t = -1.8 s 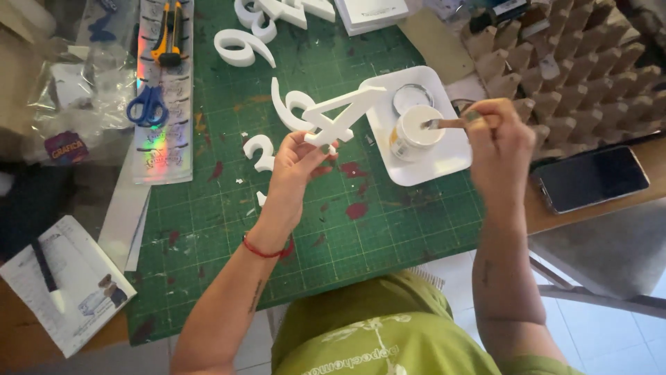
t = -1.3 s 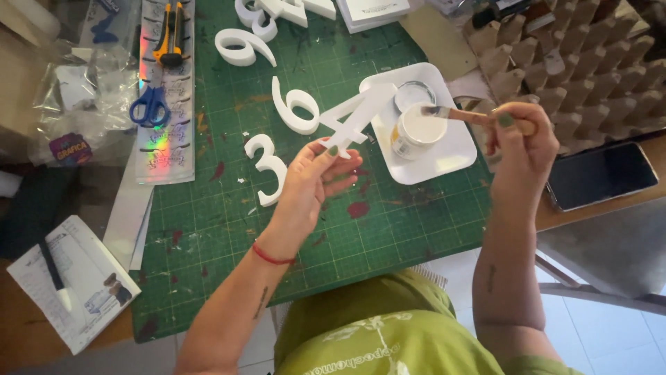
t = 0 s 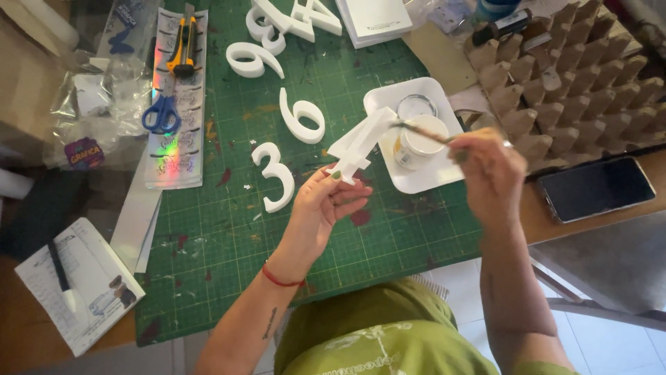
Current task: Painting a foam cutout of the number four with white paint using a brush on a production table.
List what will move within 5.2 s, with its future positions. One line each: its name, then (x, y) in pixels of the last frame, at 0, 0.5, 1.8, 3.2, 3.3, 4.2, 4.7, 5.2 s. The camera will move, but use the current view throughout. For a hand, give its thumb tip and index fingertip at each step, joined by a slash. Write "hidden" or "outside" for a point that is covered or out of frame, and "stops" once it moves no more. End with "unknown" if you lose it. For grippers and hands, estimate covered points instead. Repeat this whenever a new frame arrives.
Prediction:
wooden-handled paintbrush: (439, 139) (436, 175) (435, 174) (406, 184) (399, 185) (398, 187) (450, 161) (444, 142)
left hand: (337, 174)/(347, 169) (330, 174)/(342, 163) (324, 178)/(337, 160) (325, 176)/(337, 162) (325, 176)/(336, 162) (324, 178)/(340, 160) (329, 176)/(332, 159) (340, 174)/(334, 156)
right hand: (456, 148)/(449, 146) (471, 193)/(455, 201) (465, 189)/(445, 186) (442, 196)/(432, 200) (431, 199)/(421, 199) (422, 197)/(411, 196) (477, 173)/(475, 178) (467, 143)/(458, 145)

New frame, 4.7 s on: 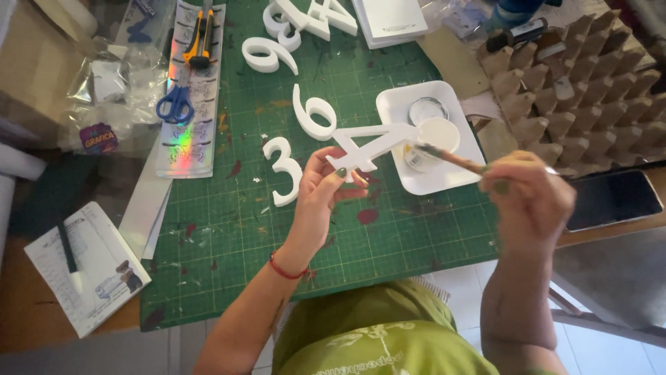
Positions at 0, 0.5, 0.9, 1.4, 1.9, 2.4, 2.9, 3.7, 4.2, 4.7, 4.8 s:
wooden-handled paintbrush: (463, 162) (458, 144) (409, 152) (403, 155) (419, 152) (445, 140) (452, 141) (462, 158) (425, 164) (431, 158) (450, 147)
right hand: (490, 176)/(488, 180) (482, 146)/(472, 148) (433, 164)/(424, 165) (427, 165)/(413, 169) (444, 162)/(432, 161) (470, 151)/(459, 153) (477, 147)/(468, 144) (494, 159)/(483, 160) (460, 176)/(453, 179) (459, 167)/(455, 170) (474, 154)/(469, 163)

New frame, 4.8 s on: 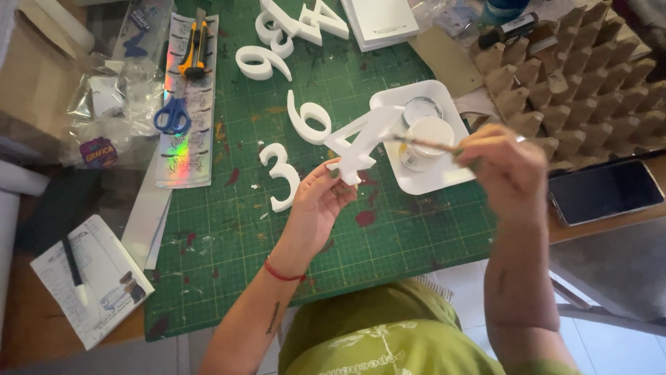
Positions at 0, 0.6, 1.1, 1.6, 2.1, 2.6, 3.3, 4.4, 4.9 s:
white foam number four: (359, 142) (369, 151) (376, 155) (377, 156) (371, 142) stops
wooden-handled paintbrush: (442, 147) (475, 160) (474, 154) (455, 161) (428, 199) (412, 182) (405, 185) (441, 173) (409, 174)
left hand: (337, 173)/(349, 162) (350, 180)/(355, 155) (352, 183)/(359, 157) (351, 182)/(359, 165) (350, 176)/(344, 163) (357, 179)/(346, 168) (355, 177)/(344, 167) (347, 180)/(340, 166) (353, 181)/(341, 168)
right hand: (467, 153)/(462, 161) (536, 158)/(512, 159) (524, 146)/(506, 150) (497, 155)/(481, 156) (458, 220)/(453, 218) (412, 197)/(420, 194) (407, 199)/(408, 197) (456, 187)/(457, 182) (408, 188)/(415, 183)

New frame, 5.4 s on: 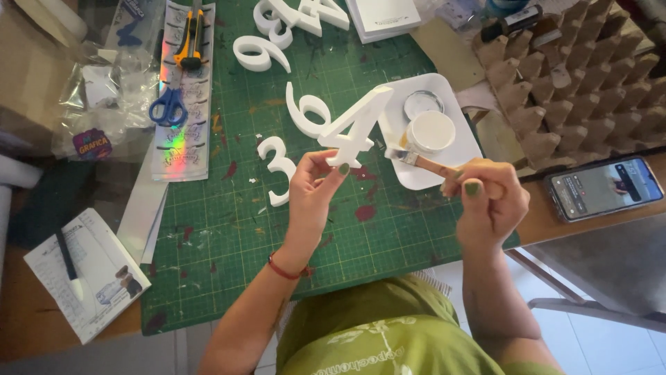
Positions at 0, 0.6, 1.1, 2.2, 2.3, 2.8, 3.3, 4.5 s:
white foam number four: (353, 127) (358, 128) (304, 131) (350, 150) (351, 150) (354, 153) (346, 150) (350, 156)
wooden-handled paintbrush: (442, 170) (427, 174) (398, 163) (428, 166) (429, 169) (425, 169) (425, 175) (438, 174)
left hand: (347, 168)/(338, 157) (353, 167)/(344, 154) (301, 173)/(296, 160) (348, 194)/(358, 187) (346, 193)/(358, 188) (349, 195)/(363, 192) (353, 197)/(360, 182) (359, 204)/(360, 190)
right hand: (470, 177)/(457, 179) (443, 185)/(436, 184) (415, 172)/(407, 176) (472, 162)/(456, 163) (475, 164)/(460, 165) (463, 165)/(451, 166) (471, 162)/(458, 168) (484, 166)/(471, 172)

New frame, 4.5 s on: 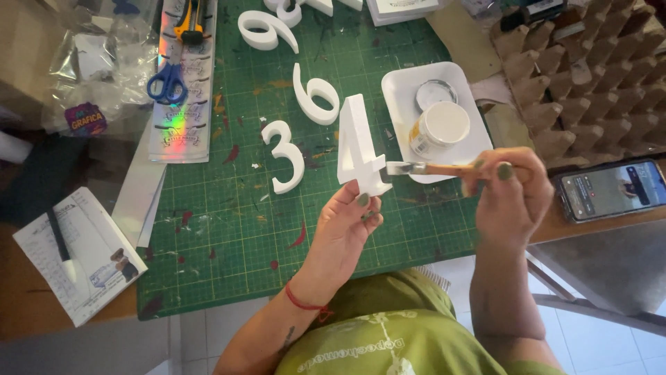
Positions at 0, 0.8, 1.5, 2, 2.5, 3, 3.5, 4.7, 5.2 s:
white foam number four: (360, 147) (363, 148) (363, 157) (371, 170) (381, 172) (378, 162) stops
wooden-handled paintbrush: (453, 171) (433, 193) (440, 180) (459, 176) (447, 177) (444, 223) (413, 211) (419, 218) (411, 204)
left hand: (367, 198)/(369, 183) (365, 199)/(373, 180) (370, 204)/(367, 192) (370, 202)/(362, 169) (371, 203)/(364, 172) (366, 197)/(358, 181) (375, 198)/(358, 192) stops
right hand: (502, 165)/(488, 170) (476, 211)/(457, 207) (490, 160)/(478, 169) (502, 156)/(492, 161) (482, 156)/(472, 162) (485, 258)/(475, 247) (410, 236)/(416, 232) (423, 248)/(429, 235) (412, 227)/(416, 216)

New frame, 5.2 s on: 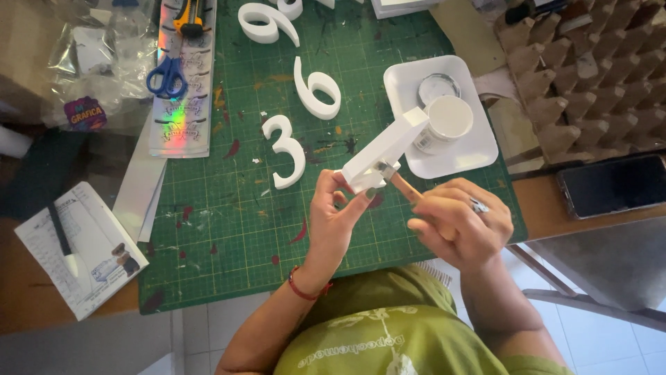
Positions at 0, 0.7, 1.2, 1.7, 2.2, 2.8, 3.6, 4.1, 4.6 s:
white foam number four: (381, 152) (379, 151) (384, 152) (382, 154) (379, 150) (384, 154) (373, 158) (360, 151) (359, 128)
wooden-handled paintbrush: (412, 196) (442, 198) (413, 192) (420, 201) (442, 168) (503, 167) (515, 128) (471, 125) (509, 124)
left hand: (373, 194)/(358, 188) (364, 186)/(353, 179) (370, 190)/(355, 178) (364, 189)/(349, 176) (360, 186)/(354, 176) (353, 189)/(349, 169) (339, 187)/(336, 170) (336, 183)/(323, 156) (341, 151)/(342, 117)
right hand: (412, 219)/(417, 208) (450, 223)/(455, 215) (409, 210)/(414, 204) (421, 219)/(424, 217) (477, 168)/(462, 173) (547, 169)/(548, 172) (555, 122)/(549, 128) (485, 116)/(483, 121) (546, 113)/(530, 122)

